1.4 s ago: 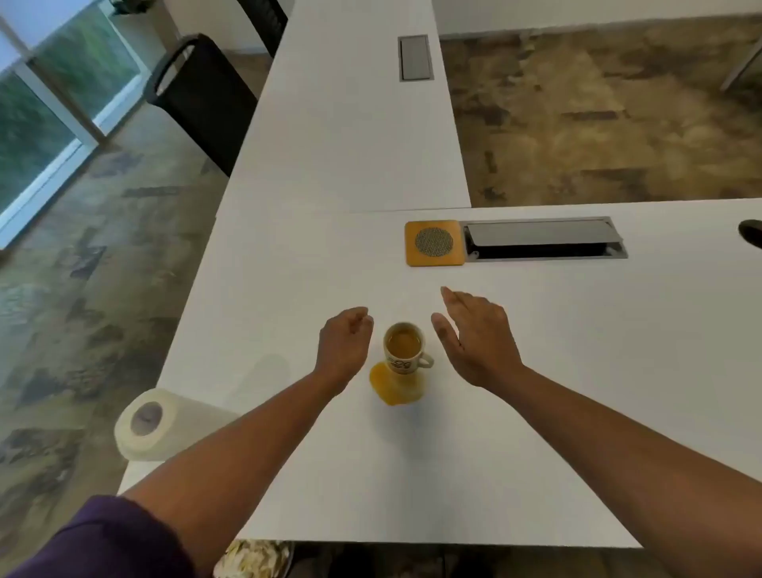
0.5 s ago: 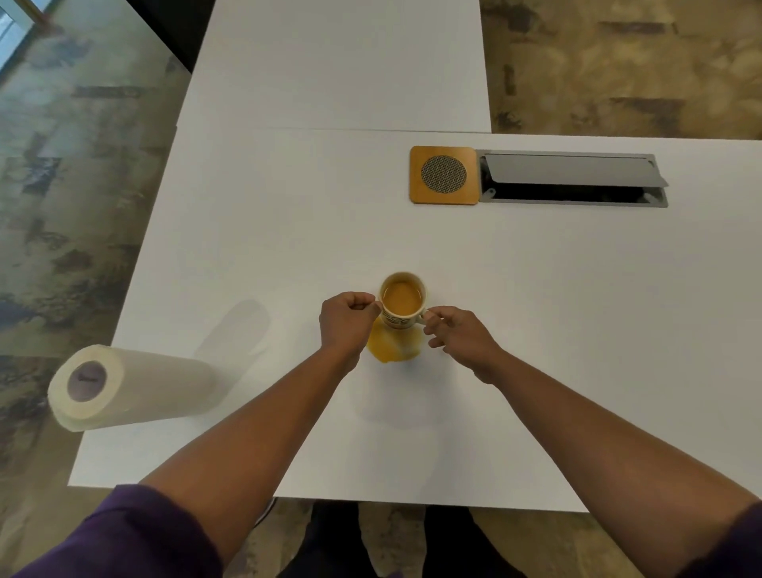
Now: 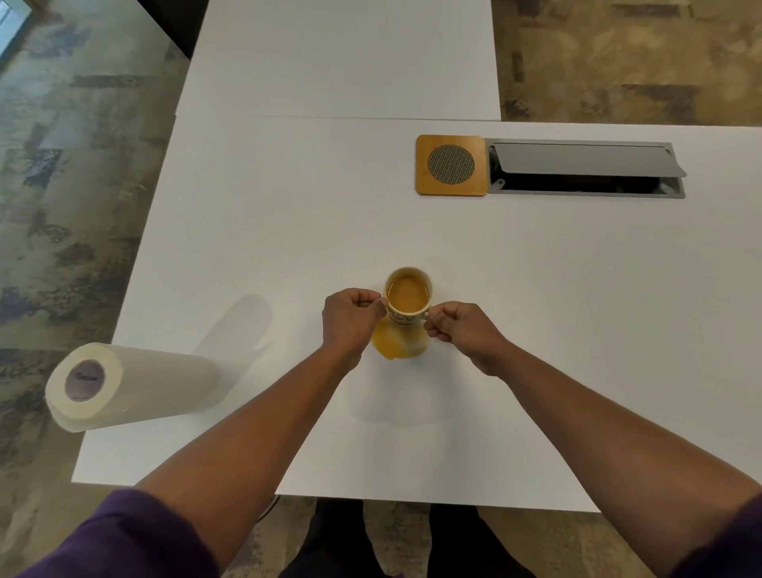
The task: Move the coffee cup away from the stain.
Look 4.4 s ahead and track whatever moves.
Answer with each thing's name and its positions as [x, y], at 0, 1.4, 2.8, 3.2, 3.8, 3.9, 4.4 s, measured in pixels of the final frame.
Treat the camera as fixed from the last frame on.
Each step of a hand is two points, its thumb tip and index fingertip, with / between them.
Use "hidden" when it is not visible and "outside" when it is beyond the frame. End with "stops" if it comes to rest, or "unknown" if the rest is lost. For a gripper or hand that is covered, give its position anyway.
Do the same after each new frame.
cream coffee mug: [407, 296] [408, 293] [248, 210] [249, 214] stops
left hand: [384, 304]/[378, 301] [380, 299]/[379, 300] [215, 231]/[215, 224] [212, 235]/[218, 221] [231, 252]/[229, 243] [237, 262]/[237, 249] [184, 303]/[178, 294]
right hand: [432, 313]/[424, 323] [430, 314]/[420, 323] [265, 230]/[256, 242] [266, 232]/[256, 243] [279, 246]/[277, 248] [280, 254]/[274, 256] [226, 317]/[217, 319]

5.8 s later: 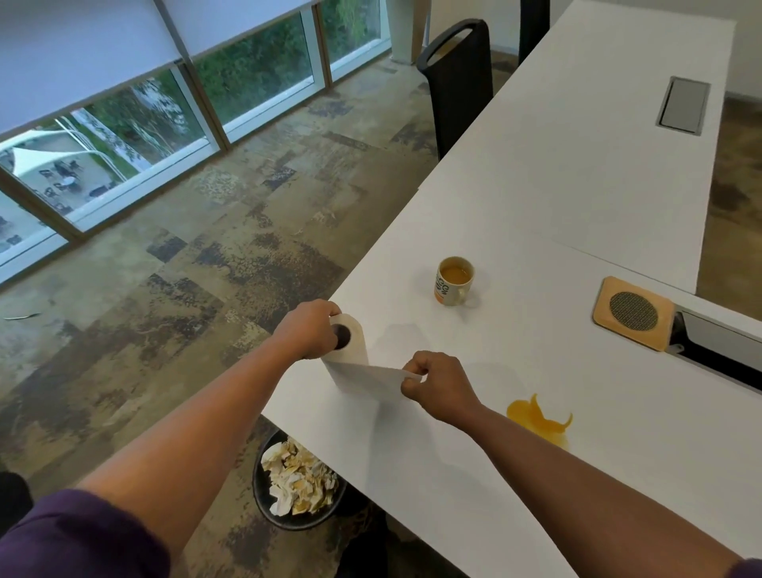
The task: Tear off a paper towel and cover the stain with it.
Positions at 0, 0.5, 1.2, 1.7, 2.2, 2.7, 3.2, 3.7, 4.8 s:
white paper towel roll: [345, 352] [349, 349] [357, 358] [358, 361] [357, 362] [359, 377] [345, 374] [350, 356] [339, 349]
white paper towel sheet: [379, 380] [407, 374] [425, 363] [422, 367] [421, 371] [432, 374] [461, 362] [469, 360] [536, 420]
left hand: [333, 328]/[336, 313] [337, 324]/[347, 303] [380, 359]/[372, 328] [372, 358]/[373, 331] [369, 358]/[373, 334] [365, 356]/[371, 334] [354, 354]/[364, 331] [357, 350]/[363, 327] [513, 359]/[516, 392]
right hand: [407, 388]/[409, 386] [453, 365]/[466, 367] [468, 353]/[471, 334] [456, 343]/[456, 356] [459, 344]/[462, 357] [470, 330]/[469, 343] [495, 327]/[493, 340] [495, 323]/[492, 338] [575, 373]/[559, 367]

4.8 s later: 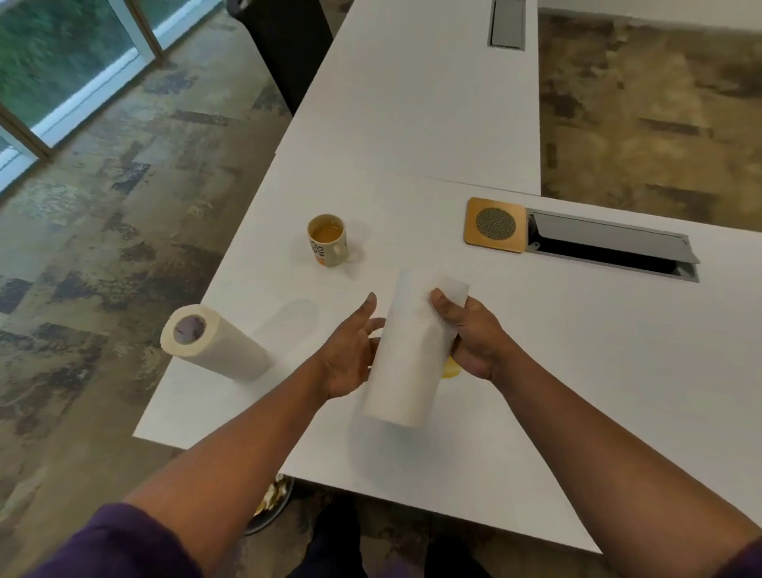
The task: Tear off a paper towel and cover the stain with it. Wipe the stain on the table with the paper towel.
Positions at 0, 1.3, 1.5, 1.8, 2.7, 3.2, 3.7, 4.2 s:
white paper towel sheet: [413, 348] [452, 390] [450, 383] [448, 367] [437, 351] [442, 361] [440, 363] [435, 360]
left hand: [380, 298]/[398, 328] [403, 389]/[410, 384] [404, 386]/[408, 380] [402, 385]/[411, 376] [410, 371]/[388, 360] [436, 355]/[440, 329] [429, 348]/[433, 325] [406, 360]/[401, 330]
right hand: [433, 294]/[423, 293] [492, 357]/[492, 352] [489, 350]/[491, 341] [453, 362]/[490, 348] [425, 357]/[456, 336] [446, 351]/[452, 324] [440, 340]/[444, 319] [451, 346]/[457, 324]

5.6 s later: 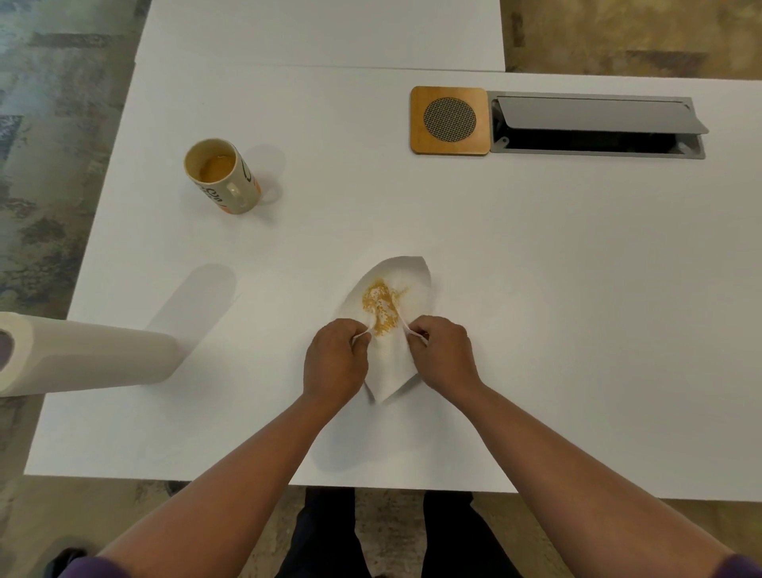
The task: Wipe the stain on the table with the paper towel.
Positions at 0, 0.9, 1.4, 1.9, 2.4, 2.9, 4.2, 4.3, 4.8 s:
white paper towel sheet: [389, 324] [396, 297] [403, 311] [415, 292] [417, 256] [379, 254] [370, 303] [374, 300] [431, 276]
left hand: [363, 333]/[364, 332] [376, 313]/[390, 292] [395, 299]/[390, 284] [381, 304]/[385, 281] [323, 281]/[325, 264] [321, 280]/[323, 263] stops
right hand: [416, 336]/[410, 342] [414, 305]/[392, 305] [423, 299]/[415, 289] [427, 292]/[436, 268] [445, 262]/[439, 256] [389, 263]/[378, 255] [374, 317]/[366, 319] [383, 328]/[374, 330] [438, 303]/[429, 298]

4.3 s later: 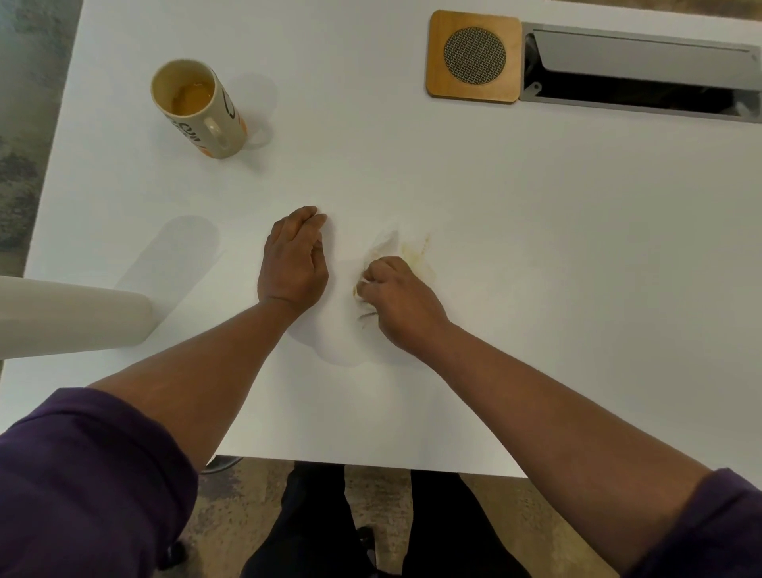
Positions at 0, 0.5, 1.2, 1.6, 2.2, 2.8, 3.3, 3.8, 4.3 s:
white paper towel sheet: [375, 268] [441, 244] [463, 239] [479, 241] [447, 242] [421, 235] [454, 248] [411, 274] [382, 227]
right hand: [383, 300]/[373, 301] [445, 275]/[436, 269] [480, 238]/[467, 220] [482, 237]/[483, 225] [469, 246]/[453, 232] [437, 230]/[423, 232] [482, 243]/[459, 231] [432, 276]/[409, 263] [398, 215]/[380, 212]

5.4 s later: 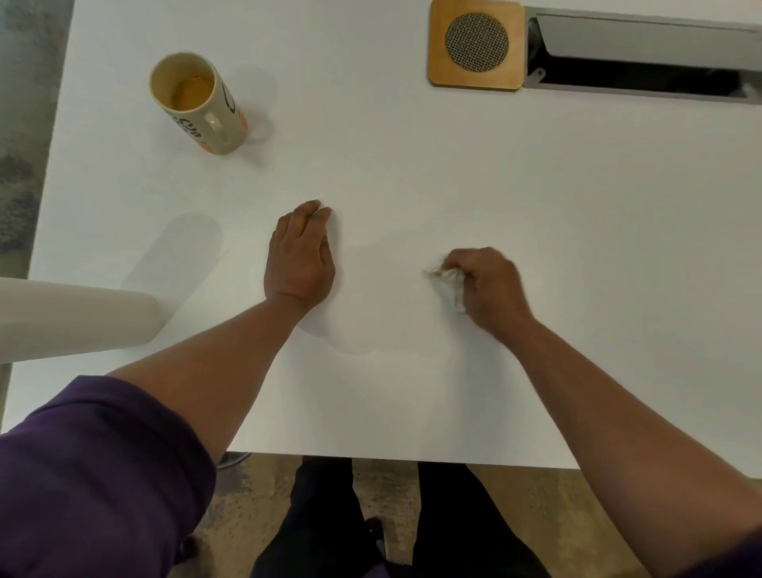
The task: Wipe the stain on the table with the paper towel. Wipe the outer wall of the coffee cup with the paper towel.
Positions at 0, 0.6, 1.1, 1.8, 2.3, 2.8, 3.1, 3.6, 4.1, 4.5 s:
cream coffee mug: [198, 102] [198, 102] [198, 102] [198, 102] [195, 98] [133, 96] [111, 112] [100, 115] [83, 118] [81, 119]
white paper towel sheet: [452, 285] [473, 262] [444, 262] [319, 241] [312, 169] [282, 128] [235, 114] [214, 136] [203, 101] [198, 149]
left hand: [315, 236]/[322, 214] [315, 236]/[323, 214] [315, 235]/[321, 213] [253, 169]/[226, 160] [216, 120]/[232, 121] [153, 129]/[168, 121] [131, 146]/[143, 135] [115, 145]/[130, 137] [99, 146]/[115, 141] [100, 148]/[113, 141]
right hand: [473, 272]/[452, 264] [497, 265]/[489, 255] [465, 263]/[456, 250] [336, 225]/[322, 221] [315, 161]/[316, 160] [297, 118]/[275, 107] [243, 97]/[233, 106] [230, 139]/[226, 127] [215, 99]/[195, 92] [200, 128]/[180, 138]

